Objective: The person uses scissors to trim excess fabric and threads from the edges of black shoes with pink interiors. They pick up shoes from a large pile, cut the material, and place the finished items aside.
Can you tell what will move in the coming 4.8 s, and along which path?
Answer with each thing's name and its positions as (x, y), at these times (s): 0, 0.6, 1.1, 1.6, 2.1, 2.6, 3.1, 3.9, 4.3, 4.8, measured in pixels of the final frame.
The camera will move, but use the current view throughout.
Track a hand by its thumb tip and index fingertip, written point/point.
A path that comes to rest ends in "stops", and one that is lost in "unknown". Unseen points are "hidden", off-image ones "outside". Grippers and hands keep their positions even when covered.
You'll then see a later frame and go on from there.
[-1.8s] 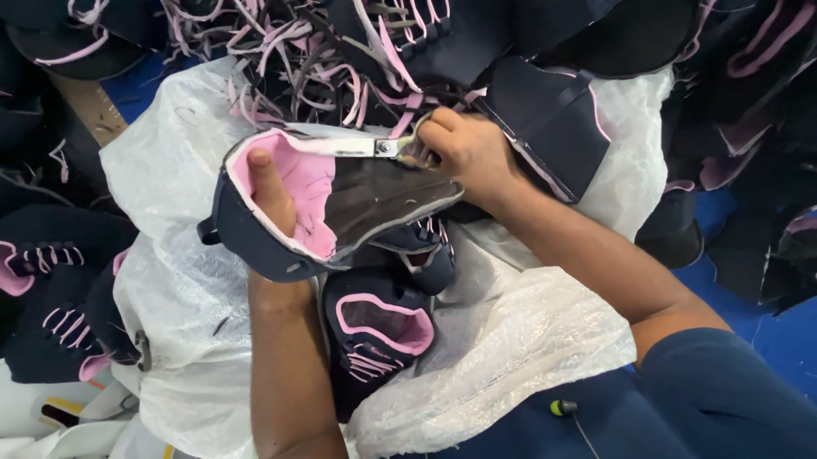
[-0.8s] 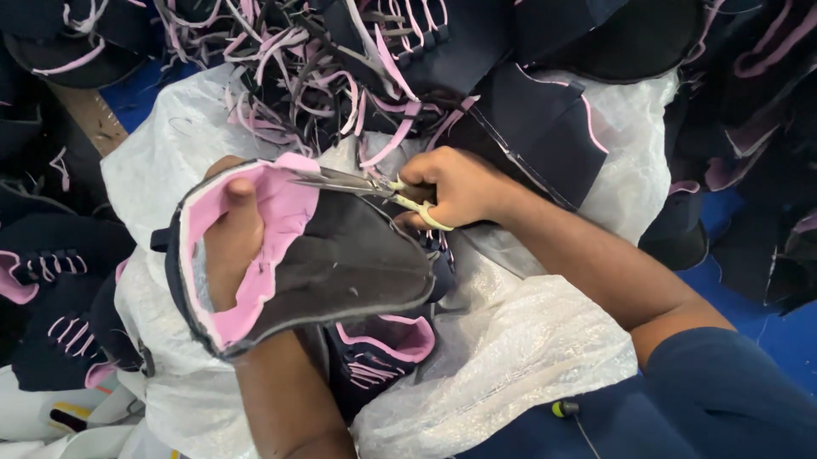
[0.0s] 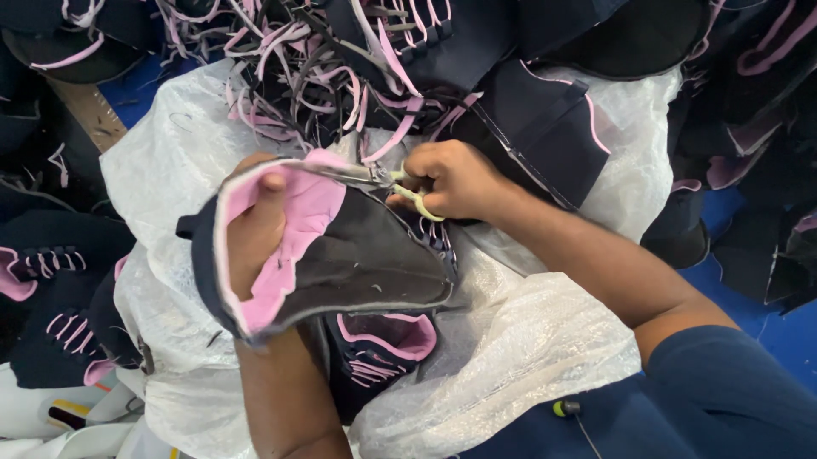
scissors with pale yellow-green handles: (380, 179) (392, 140) (393, 141) (399, 124) (391, 135) (379, 149) (380, 149) (382, 134) (391, 125) (394, 125)
black shoe upper with pink lining: (313, 251) (142, 159) (159, 142) (302, 138) (369, 151) (148, 162) (212, 146) (233, 139) (280, 137) (301, 137)
left hand: (275, 178)/(290, 183) (191, 209)/(155, 206) (210, 172)/(244, 156) (276, 176)/(290, 130) (368, 179)/(371, 171) (226, 152)/(259, 137) (294, 155)/(324, 149) (313, 156)/(315, 145) (336, 159)/(347, 160) (351, 166)/(360, 168)
right hand: (393, 206)/(419, 188) (387, 179)/(411, 172) (388, 184)/(419, 169) (394, 174)/(390, 152) (391, 180)/(390, 162) (383, 211)/(402, 174) (382, 206)/(407, 170) (378, 174)/(415, 163) (391, 163)/(417, 154) (399, 162)/(417, 152)

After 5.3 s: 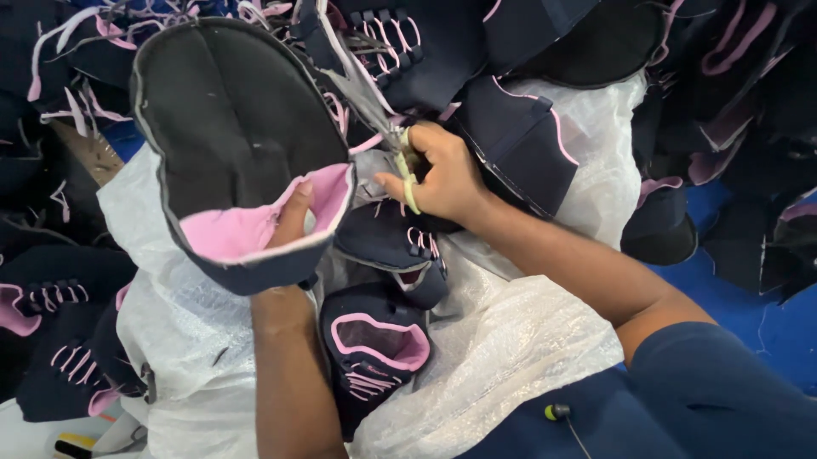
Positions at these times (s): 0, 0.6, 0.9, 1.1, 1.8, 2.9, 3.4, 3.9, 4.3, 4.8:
scissors with pale yellow-green handles: (392, 136) (403, 130) (390, 138) (392, 136) (393, 138) (381, 155) (378, 139) (375, 149) (378, 152) (377, 159)
black shoe upper with pink lining: (245, 156) (275, 154) (293, 178) (277, 181) (245, 184) (199, 192) (201, 173) (197, 194) (198, 203) (220, 208)
left hand: (302, 192)/(308, 183) (311, 188)/(313, 184) (308, 215)/(307, 219) (285, 215)/(283, 201) (271, 225)/(269, 221) (237, 258)/(243, 245) (251, 272)/(251, 250) (224, 247)/(213, 206) (208, 234)/(184, 168) (217, 220)/(134, 165)
right hand: (381, 179)/(411, 161) (389, 161)/(415, 165) (384, 169)/(416, 165) (385, 167)/(415, 170) (384, 168)/(420, 166) (383, 194)/(412, 176) (373, 184)/(409, 162) (383, 181)/(415, 164) (382, 197)/(409, 158) (387, 182)/(414, 166)

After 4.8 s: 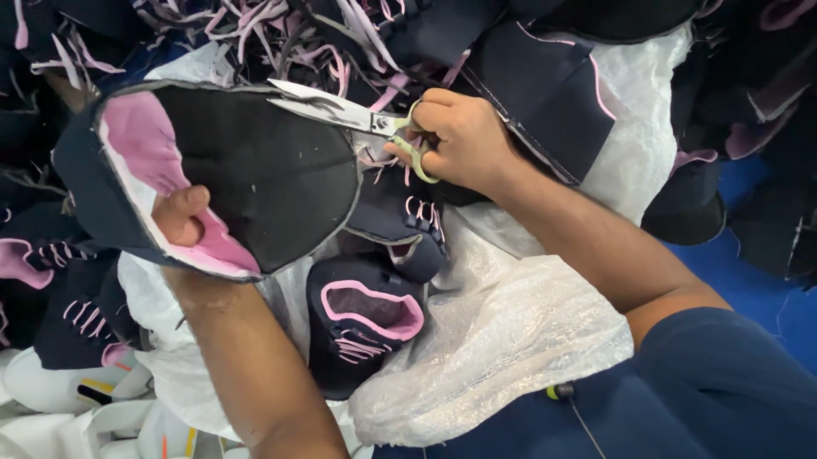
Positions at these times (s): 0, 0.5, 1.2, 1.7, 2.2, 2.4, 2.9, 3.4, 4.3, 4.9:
scissors with pale yellow-green handles: (382, 125) (387, 118) (390, 108) (386, 130) (389, 97) (397, 95) (420, 75) (412, 64) (389, 89) (411, 104)
black shoe upper with pink lining: (211, 176) (226, 180) (197, 172) (192, 171) (209, 92) (231, 87) (234, 88) (75, 151) outside outside
black shoe upper with pink lining: (49, 252) (49, 252) (49, 252) (49, 252) (49, 252) (49, 252) (49, 252) (49, 252) (49, 252) (84, 263)
left hand: (208, 189)/(113, 127) (213, 187)/(125, 124) (196, 201)/(202, 124) (194, 203)/(194, 142) (207, 141)/(185, 125) (232, 129)/(235, 125) (227, 134)/(235, 129) (104, 168)/(103, 145) (47, 72)/(0, 55) (119, 230)/(108, 266)
right hand: (392, 151)/(423, 133) (393, 142)/(426, 132) (387, 147)/(431, 133) (389, 186)/(427, 149) (384, 144)/(421, 131) (386, 139)/(418, 132) (418, 141)/(412, 131) (400, 125)/(414, 131) (387, 147)/(394, 143) (411, 160)/(421, 146)

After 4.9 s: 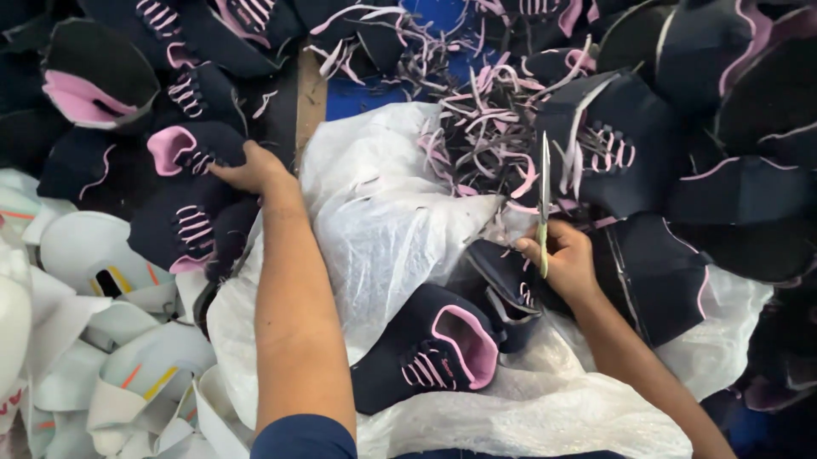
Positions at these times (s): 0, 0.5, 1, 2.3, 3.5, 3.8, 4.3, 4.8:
scissors with pale yellow-green handles: (544, 210) (540, 209) (540, 206) (519, 209) (517, 208) (513, 210) (526, 206) (521, 206)
black shoe upper with pink lining: (202, 150) (199, 144) (197, 145) (341, 36) (484, 134) (478, 126) (497, 140) (491, 135)
left hand: (242, 148)/(203, 165) (251, 132)/(210, 147) (263, 135)/(217, 165) (304, 42)/(336, 37) (486, 146)/(452, 142) (479, 142)/(447, 141) (501, 162)/(462, 148) (494, 152)/(458, 150)
right hand: (519, 245)/(527, 241) (517, 245)/(527, 241) (517, 246)/(530, 237) (500, 245)/(523, 239) (513, 253)/(502, 247) (501, 248)/(503, 252) (515, 247)/(515, 246) (508, 239)/(509, 243)

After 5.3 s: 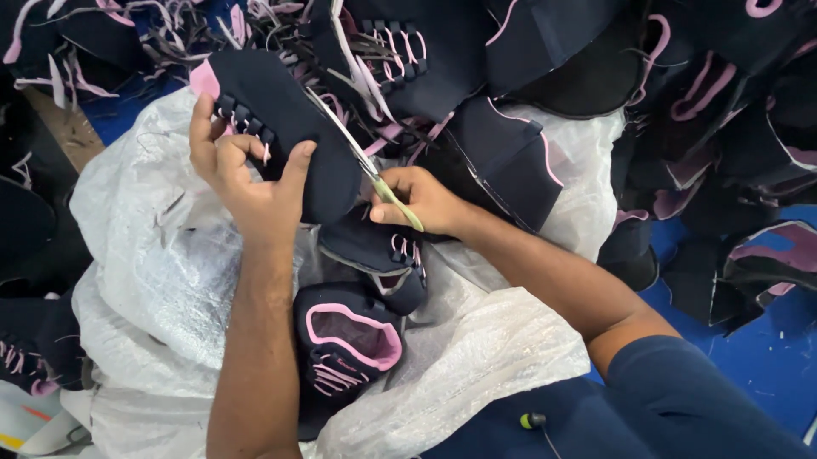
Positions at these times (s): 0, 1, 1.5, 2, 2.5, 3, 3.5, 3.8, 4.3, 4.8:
scissors with pale yellow-green handles: (369, 168) (367, 168) (366, 166) (363, 176) (379, 156) (380, 150) (395, 138) (380, 147) (388, 148) (387, 147)
black shoe upper with pink lining: (281, 131) (284, 152) (276, 145) (232, 137) (225, 102) (251, 106) (328, 106) (281, 92) (307, 104) (289, 98)
left hand: (311, 141)/(262, 158) (280, 137)/(218, 108) (269, 136)/(217, 112) (185, 135)/(130, 124) (191, 133)/(137, 125) (222, 130)/(154, 117) (335, 170)/(311, 116) (299, 144)/(258, 101) (331, 175)/(297, 132) (298, 155)/(282, 140)
right hand: (374, 218)/(379, 212) (371, 207)/(374, 207) (373, 211)/(375, 210) (381, 227)/(382, 221) (380, 206)/(386, 208) (377, 193)/(393, 203) (385, 180)/(384, 186) (381, 197)/(377, 192) (377, 192)/(386, 191) (392, 201)/(382, 193)

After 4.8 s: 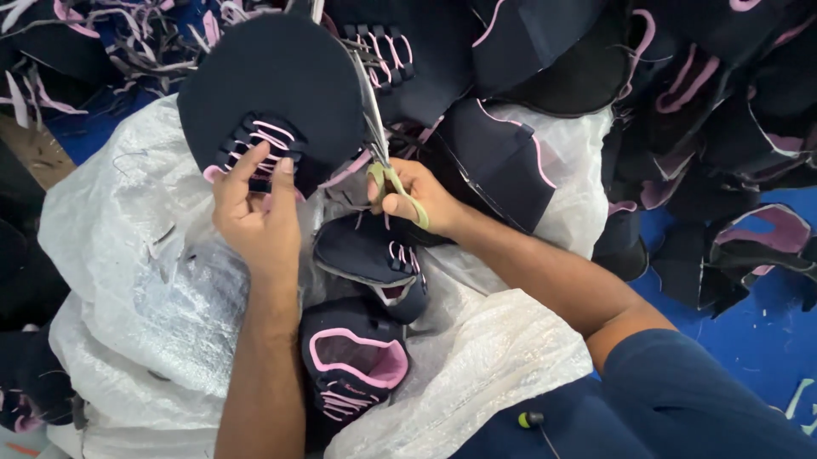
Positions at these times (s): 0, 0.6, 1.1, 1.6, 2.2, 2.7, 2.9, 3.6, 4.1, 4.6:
scissors with pale yellow-green handles: (379, 150) (369, 162) (371, 152) (399, 121) (396, 133) (361, 176) (351, 177) stops
black shoe upper with pink lining: (272, 105) (218, 108) (254, 120) (284, 148) (289, 176) (277, 240) (255, 232) (216, 245) (251, 226) (262, 224)
left hand: (286, 165)/(267, 150) (234, 164)/(221, 162) (249, 166)/(247, 168) (268, 174)/(192, 149) (200, 188)/(163, 150) (238, 191)/(232, 167) (177, 200)/(196, 179) (102, 204)/(132, 171) (165, 172)/(199, 153) (178, 172)/(214, 153)
right hand: (388, 207)/(377, 197) (366, 207)/(380, 211) (372, 199)/(381, 202) (419, 158)/(386, 178) (381, 191)/(370, 178) (366, 220)/(374, 217) (359, 218)/(382, 192) (376, 194)/(394, 179) (379, 195)/(390, 179) (383, 194)/(388, 179)

